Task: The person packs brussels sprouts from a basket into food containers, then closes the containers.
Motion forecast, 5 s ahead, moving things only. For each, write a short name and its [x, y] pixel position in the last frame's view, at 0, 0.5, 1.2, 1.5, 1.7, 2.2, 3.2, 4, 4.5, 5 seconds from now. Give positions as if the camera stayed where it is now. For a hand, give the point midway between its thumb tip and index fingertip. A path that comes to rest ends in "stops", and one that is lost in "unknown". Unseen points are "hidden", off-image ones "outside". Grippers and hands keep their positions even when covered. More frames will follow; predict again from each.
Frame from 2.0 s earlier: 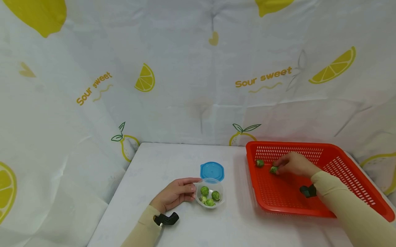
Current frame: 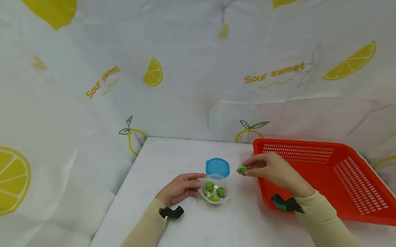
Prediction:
green brussels sprout: [243, 170] [218, 180] [216, 190] stops
right hand: [249, 172] [224, 181] [222, 187] [229, 181] [242, 171] [282, 156] [293, 163] stops

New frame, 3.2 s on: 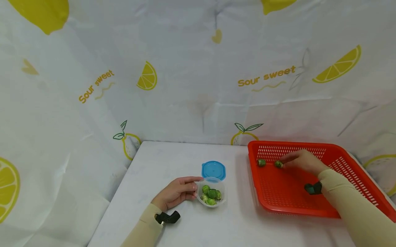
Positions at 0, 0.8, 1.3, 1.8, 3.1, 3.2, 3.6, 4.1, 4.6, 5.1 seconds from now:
green brussels sprout: [278, 164] [277, 164] [277, 165] [280, 163] [234, 172] [227, 175] [212, 180] [211, 180] [212, 184] [212, 184]
right hand: [287, 164] [284, 165] [285, 165] [287, 164] [241, 172] [233, 176] [218, 180] stops

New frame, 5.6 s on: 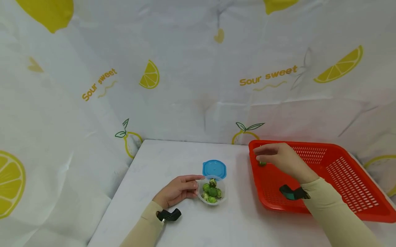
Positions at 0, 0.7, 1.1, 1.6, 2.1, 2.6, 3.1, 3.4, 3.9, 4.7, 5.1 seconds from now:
green brussels sprout: [262, 163] [262, 163] [262, 162] [260, 163] [259, 162] [259, 163] [260, 161] [265, 157] [267, 156] [217, 176] [208, 185]
right hand: [259, 156] [274, 160] [272, 162] [270, 162] [267, 162] [265, 162] [267, 160] [272, 158] [274, 156] [224, 175] [215, 184]

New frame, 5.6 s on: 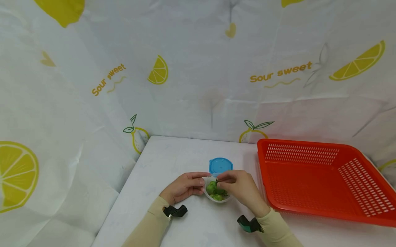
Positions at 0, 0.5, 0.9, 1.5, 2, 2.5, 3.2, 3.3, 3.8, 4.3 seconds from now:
blue plastic lid: [221, 167] [221, 167] [221, 167] [221, 166] [222, 165] [219, 157] [218, 180] [218, 182] [218, 185] [219, 186]
left hand: [211, 180] [210, 178] [209, 164] [212, 163] [216, 163] [210, 154] [209, 175] [209, 176] [210, 179] [211, 181]
right hand: [222, 182] [235, 162] [240, 165] [239, 166] [240, 166] [238, 157] [235, 181] stops

